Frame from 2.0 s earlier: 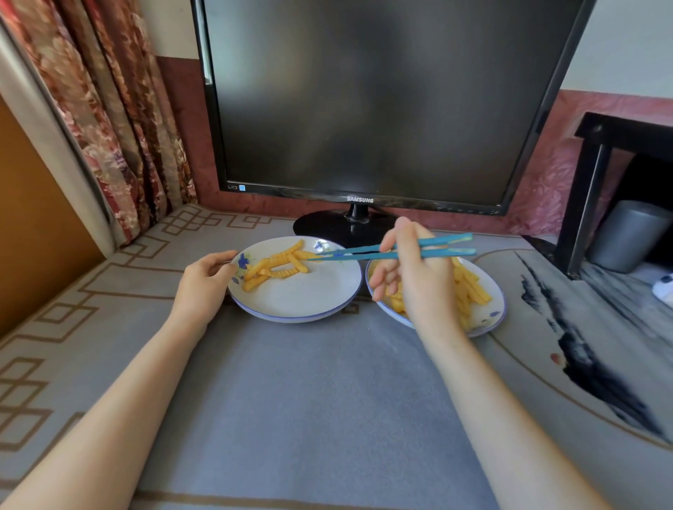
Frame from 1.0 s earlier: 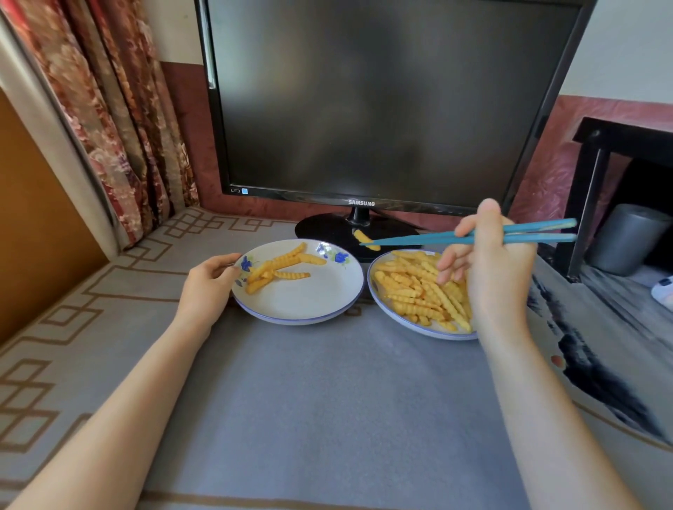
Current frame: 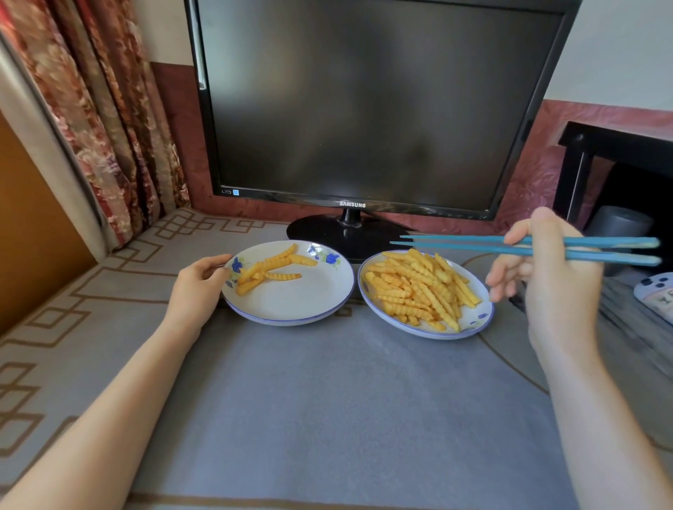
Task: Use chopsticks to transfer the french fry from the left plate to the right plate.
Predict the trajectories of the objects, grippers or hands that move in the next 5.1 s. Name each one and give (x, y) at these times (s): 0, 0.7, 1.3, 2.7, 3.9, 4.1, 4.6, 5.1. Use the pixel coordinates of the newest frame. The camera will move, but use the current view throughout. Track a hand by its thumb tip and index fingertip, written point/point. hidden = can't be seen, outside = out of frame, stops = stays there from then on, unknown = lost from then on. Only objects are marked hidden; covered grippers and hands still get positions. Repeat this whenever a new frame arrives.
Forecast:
pair of blue chopsticks: (528, 247) (358, 260) (473, 251) (453, 261) (339, 249) (370, 244) (529, 260) (579, 279)
crinkle-cut french fry: (283, 277) (280, 275) (350, 250) hidden hidden hidden hidden hidden
crinkle-cut french fry: (249, 273) (249, 273) (249, 273) (249, 273) (255, 267) (274, 257) (388, 251) (450, 265)
right hand: (539, 214)/(512, 242) (364, 229)/(352, 260) (492, 217)/(469, 252) (465, 228)/(444, 262) (347, 212)/(332, 251) (383, 208)/(366, 246) (550, 222)/(520, 259) (652, 241)/(611, 276)

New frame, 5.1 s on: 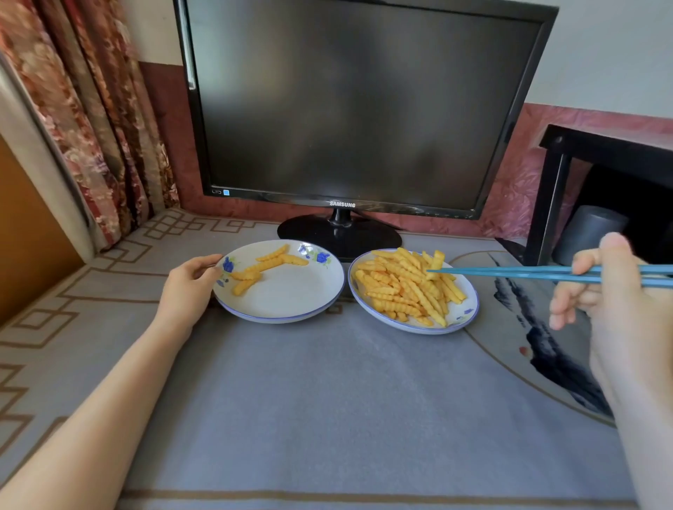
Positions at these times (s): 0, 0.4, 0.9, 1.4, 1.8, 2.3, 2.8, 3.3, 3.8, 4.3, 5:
pair of blue chopsticks: (555, 273) (570, 291) (558, 273) (346, 272) (305, 286) (351, 278) (349, 276) (447, 258) (573, 285) (573, 286) (322, 271)
crinkle-cut french fry: (436, 262) (452, 294) (448, 304) hidden hidden hidden hidden hidden hidden hidden hidden
crinkle-cut french fry: (245, 276) (245, 276) (245, 276) (245, 276) (245, 276) (245, 276) (268, 290) (322, 259) (437, 265) (435, 265) hidden
right hand: (621, 237)/(584, 270) (631, 247)/(599, 281) (604, 241)/(572, 271) (352, 242)/(339, 275) (310, 258)/(300, 290) (358, 251)/(344, 282) (360, 244)/(345, 279) (463, 223)/(442, 259) (622, 255)/(588, 285) (611, 257)/(578, 284) (332, 240)/(321, 272)

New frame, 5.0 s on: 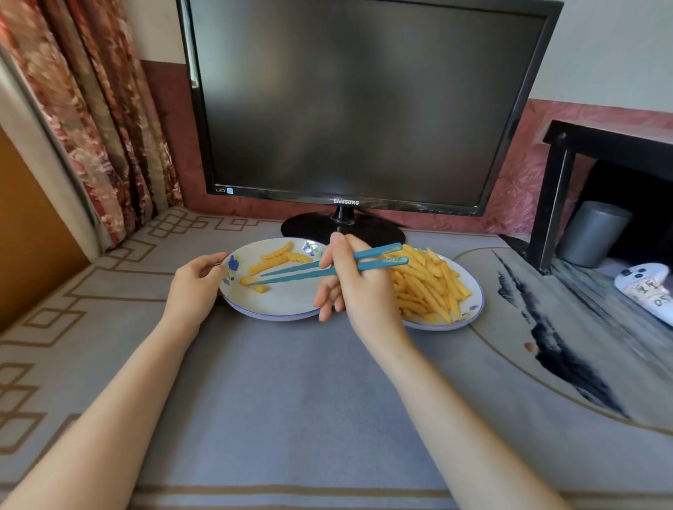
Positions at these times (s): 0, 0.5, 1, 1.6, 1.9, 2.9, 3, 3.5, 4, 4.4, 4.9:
pair of blue chopsticks: (328, 268) (362, 263) (547, 264) (572, 290) (569, 279) (328, 235) (324, 238) (345, 238) (441, 231) (567, 254) (575, 275)
crinkle-cut french fry: (254, 285) (274, 276) (414, 254) (439, 274) (441, 275) hidden hidden hidden hidden hidden hidden
long crinkle-cut french fry: (268, 264) (268, 264) (268, 264) (268, 264) (268, 264) (268, 264) (268, 264) (280, 264) (334, 246) (438, 249) (461, 275)
right hand: (338, 238)/(328, 270) (381, 228)/(361, 263) (572, 229)/(543, 260) (611, 258)/(580, 287) (610, 249)/(578, 277) (339, 202)/(327, 232) (336, 205)/(325, 233) (360, 205)/(344, 234) (462, 196)/(442, 227) (601, 227)/(571, 249) (598, 245)/(567, 268)

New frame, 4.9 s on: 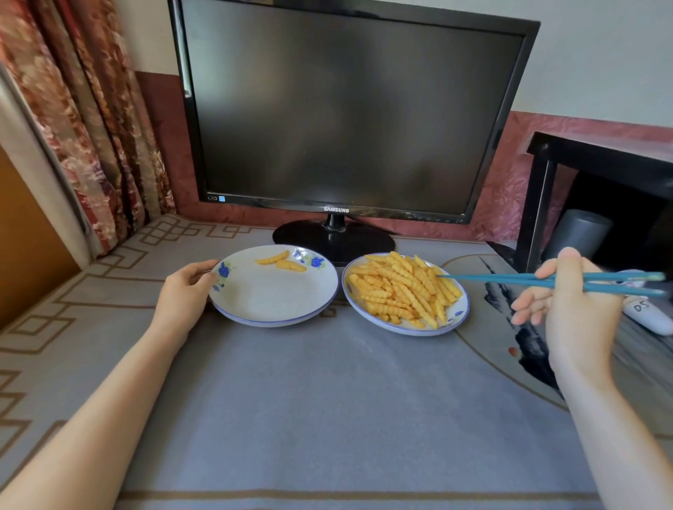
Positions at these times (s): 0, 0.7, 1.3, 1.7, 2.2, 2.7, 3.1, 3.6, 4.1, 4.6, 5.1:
pair of blue chopsticks: (552, 281) (391, 251) (350, 253) (400, 252) (545, 268) (530, 265) (409, 247) (341, 241) (362, 247) (519, 259) (566, 291)
crinkle-cut french fry: (291, 266) (291, 266) (291, 268) (310, 262) (417, 257) (416, 262) hidden hidden hidden hidden hidden
crinkle-cut french fry: (273, 259) (273, 259) (273, 259) (273, 259) (273, 259) (273, 259) (273, 259) (273, 259) (280, 267) (388, 243) (441, 270)
right hand: (573, 252)/(544, 275) (402, 222)/(386, 248) (364, 224)/(348, 251) (420, 220)/(401, 249) (570, 237)/(542, 265) (550, 235)/(523, 261) (420, 218)/(404, 244) (356, 215)/(341, 238) (378, 215)/(361, 244) (541, 233)/(516, 256) (592, 267)/(561, 287)

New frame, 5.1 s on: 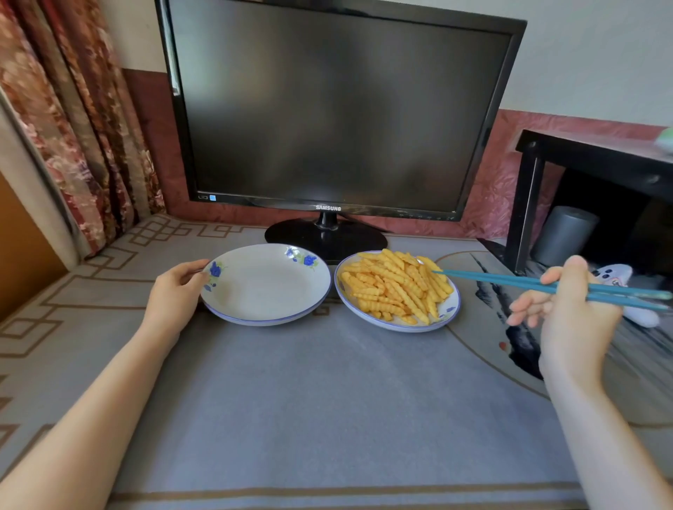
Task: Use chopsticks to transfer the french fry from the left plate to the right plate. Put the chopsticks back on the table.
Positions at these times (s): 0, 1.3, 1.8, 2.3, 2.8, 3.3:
pair of blue chopsticks: (553, 285) (590, 300) (567, 327) (537, 364) (523, 366) (520, 372)
left hand: (204, 272)/(211, 260) (346, 231)/(363, 223) (529, 295)/(537, 300) (531, 337)/(530, 346) (516, 337)/(500, 342) (530, 382)/(497, 330)
right hand: (578, 261)/(549, 282) (612, 276)/(582, 294) (572, 312)/(567, 311) (556, 410)/(557, 393) (533, 396)/(544, 385) (529, 393)/(540, 384)

